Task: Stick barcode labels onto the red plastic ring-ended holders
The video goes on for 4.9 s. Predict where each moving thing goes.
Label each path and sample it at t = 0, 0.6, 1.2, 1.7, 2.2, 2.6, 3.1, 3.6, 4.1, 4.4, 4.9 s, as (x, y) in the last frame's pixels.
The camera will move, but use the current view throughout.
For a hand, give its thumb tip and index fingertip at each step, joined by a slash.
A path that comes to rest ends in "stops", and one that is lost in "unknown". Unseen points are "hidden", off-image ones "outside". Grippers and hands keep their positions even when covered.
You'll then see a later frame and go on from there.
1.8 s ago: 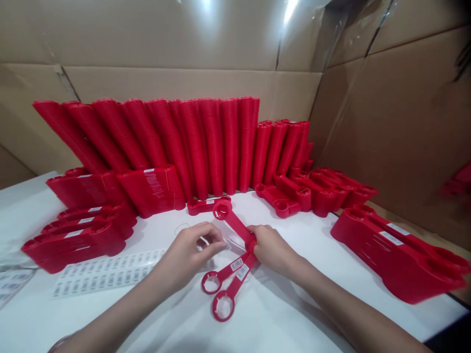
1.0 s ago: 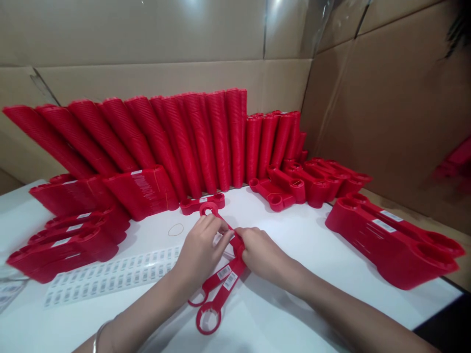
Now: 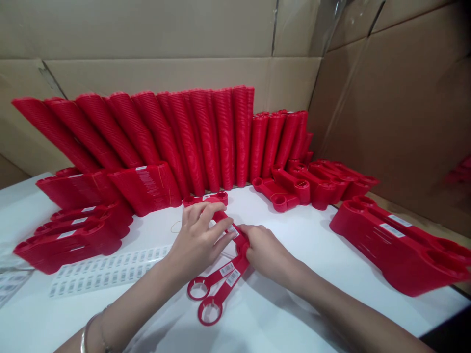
bunch of red ring-ended holders: (226, 259) (228, 260) (233, 251) (229, 260) (228, 259) (229, 261) (228, 261) (228, 263) (227, 263) (226, 263) (225, 269)
left hand: (230, 231)/(232, 222) (227, 230)/(232, 233) (232, 233)/(235, 232) (226, 228)/(229, 228) (230, 231)/(234, 224) (226, 235)/(235, 233) (229, 231)/(232, 229) (228, 232)/(231, 231) (235, 236)/(235, 220) (232, 232)/(236, 219) (216, 220)/(217, 209)
right hand: (253, 250)/(238, 246) (254, 249)/(240, 245) (256, 243)/(244, 238) (255, 247)/(244, 245) (255, 249)/(239, 244) (255, 249)/(240, 243) (255, 250)/(240, 245) (254, 250)/(240, 246) (253, 251)/(238, 246) (250, 250)/(236, 248) (247, 255)/(232, 251)

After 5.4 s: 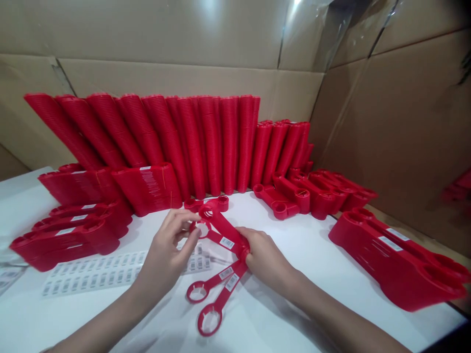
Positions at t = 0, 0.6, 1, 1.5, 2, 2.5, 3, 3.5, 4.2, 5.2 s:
bunch of red ring-ended holders: (226, 263) (224, 271) (226, 272) (223, 273) (220, 279) (223, 273) (222, 274) (226, 265) (225, 269) (220, 277)
long sheet of barcode labels: (130, 271) (131, 270) (148, 267) stops
small white barcode label: hidden hidden (220, 251) (225, 244) (222, 245) (224, 241) (223, 243) (223, 241) (225, 240) hidden
left hand: (198, 230)/(202, 224) (195, 247)/(200, 248) (218, 246)/(216, 255) (224, 240)/(222, 248) (218, 236)/(212, 244) (220, 241)/(226, 232) (216, 236)/(223, 240) (217, 241)/(223, 248) (222, 238)/(223, 243) (223, 239)/(218, 228)
right hand: (253, 254)/(233, 246) (248, 259)/(229, 254) (249, 259)/(233, 254) (249, 262)/(232, 256) (246, 266)/(231, 264) (249, 263)/(231, 257) (248, 262)/(231, 257) (251, 256)/(235, 250) (251, 259)/(234, 253) (248, 267)/(227, 258)

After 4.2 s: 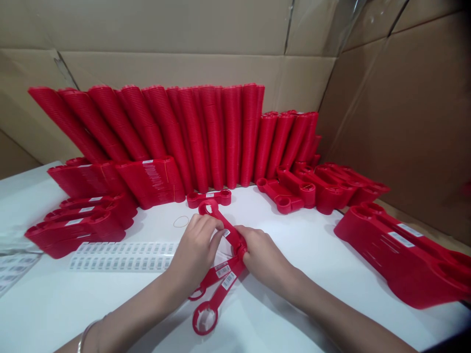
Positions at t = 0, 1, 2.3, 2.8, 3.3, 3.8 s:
bunch of red ring-ended holders: (225, 261) (221, 268) (227, 246) (223, 252) (223, 249) (226, 248)
small white barcode label: hidden hidden hidden hidden (205, 246) (227, 233)
left hand: (222, 231)/(224, 235) (224, 231)/(218, 221) (217, 293)/(222, 260) (197, 247)/(205, 245) (203, 242)/(203, 251) (225, 228)/(223, 233)
right hand: (252, 252)/(235, 246) (248, 259)/(228, 250) (253, 245)/(229, 227) (249, 246)/(229, 238) (252, 248)/(233, 239) (252, 246)/(236, 236)

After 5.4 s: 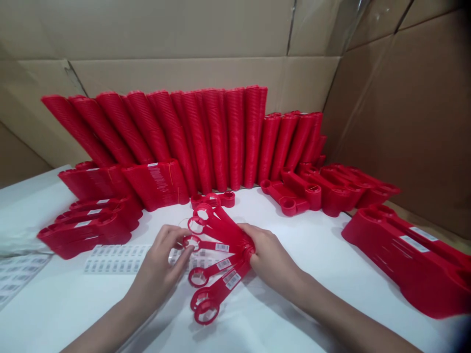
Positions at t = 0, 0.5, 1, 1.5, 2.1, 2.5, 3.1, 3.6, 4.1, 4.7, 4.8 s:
bunch of red ring-ended holders: (225, 258) (223, 261) (227, 253) (227, 252) (227, 254) (226, 257) (223, 264) (220, 266) (222, 262) stops
long sheet of barcode labels: (160, 260) (160, 260) (160, 255) (164, 250) stops
small white barcode label: (222, 247) (221, 268) (225, 259) (224, 257) (223, 257) (221, 260) (220, 274) (219, 273) stops
small white barcode label: hidden hidden hidden (225, 237) (225, 233) (224, 232) (217, 262) (216, 261) stops
small white barcode label: hidden hidden hidden hidden hidden hidden hidden hidden (205, 243) (226, 239) (226, 239)
left hand: (190, 247)/(191, 239) (197, 256)/(201, 263) (198, 249)/(198, 257) (220, 234)/(221, 240) (223, 229)/(221, 235) (221, 226)/(211, 224) (197, 248)/(191, 261) (197, 240)/(202, 238) (204, 240)/(202, 247) (225, 233)/(223, 241) (225, 233)/(222, 241)
right hand: (256, 253)/(235, 243) (253, 256)/(229, 245) (256, 251)/(238, 243) (255, 250)/(236, 239) (256, 253)/(235, 239) (254, 256)/(231, 241) (250, 258)/(230, 251) (248, 258)/(230, 254) (251, 259)/(232, 251) stops

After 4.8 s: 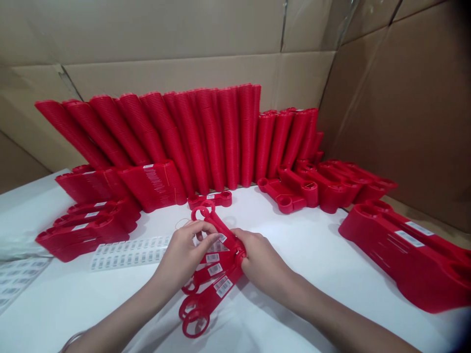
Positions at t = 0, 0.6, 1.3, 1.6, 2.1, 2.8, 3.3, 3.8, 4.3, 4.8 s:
bunch of red ring-ended holders: (219, 262) (215, 269) (214, 265) (216, 263) (211, 271) (215, 265) (208, 277) (214, 268) (216, 265) (219, 265)
small white barcode label: (215, 269) (211, 276) (213, 274) (214, 271) (210, 276) (214, 274) (208, 291) (214, 273) stops
small white barcode label: (212, 258) (209, 262) (210, 263) (211, 259) (207, 262) (211, 264) (203, 278) (211, 262) stops
small white barcode label: (221, 238) (217, 237) (214, 244) (212, 247) (210, 253) (213, 254) (206, 266) (213, 252) stops
small white barcode label: hidden hidden hidden hidden hidden hidden hidden hidden (182, 226) (221, 241)
left hand: (219, 233)/(217, 240) (201, 221)/(201, 211) (182, 250)/(183, 256) (185, 240)/(183, 237) (186, 223)/(188, 212) (196, 238)/(197, 215) (190, 241)/(187, 204) (189, 239)/(197, 233) (186, 229)/(183, 233) (221, 236)/(217, 243)
right hand: (246, 257)/(227, 247) (242, 261)/(221, 249) (244, 259)/(222, 253) (246, 258)/(224, 250) (238, 261)/(212, 246) (242, 257)/(215, 241) (234, 265)/(204, 252) (243, 258)/(216, 248) (244, 258)/(222, 252) (245, 260)/(225, 251)

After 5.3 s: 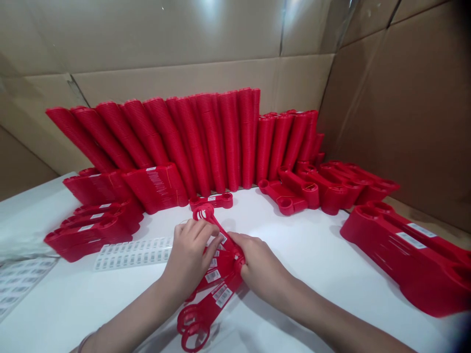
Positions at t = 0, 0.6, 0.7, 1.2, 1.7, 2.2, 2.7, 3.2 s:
bunch of red ring-ended holders: (218, 269) (215, 265) (217, 263) (215, 260) (217, 259) (217, 261) (216, 265) (218, 259)
small white barcode label: (213, 276) (215, 271) (216, 267) (216, 268) (217, 265) (216, 268) (214, 271) (217, 264)
small white barcode label: (212, 263) (212, 261) (213, 258) (213, 258) (215, 256) (213, 258) (212, 259) (215, 254)
small white barcode label: hidden hidden hidden hidden (184, 234) (219, 239) (215, 237) (214, 239)
left hand: (221, 238)/(219, 238) (189, 224)/(188, 217) (186, 230)/(188, 223) (186, 237)/(191, 240) (185, 234)/(183, 239) (215, 237)/(217, 241) (214, 234)/(210, 236) (210, 232)/(210, 239)
right hand: (245, 263)/(224, 250) (246, 259)/(219, 245) (246, 257)/(218, 240) (244, 256)/(217, 241) (248, 255)/(226, 245) (247, 258)/(223, 239) (247, 261)/(221, 244) (249, 256)/(226, 242)

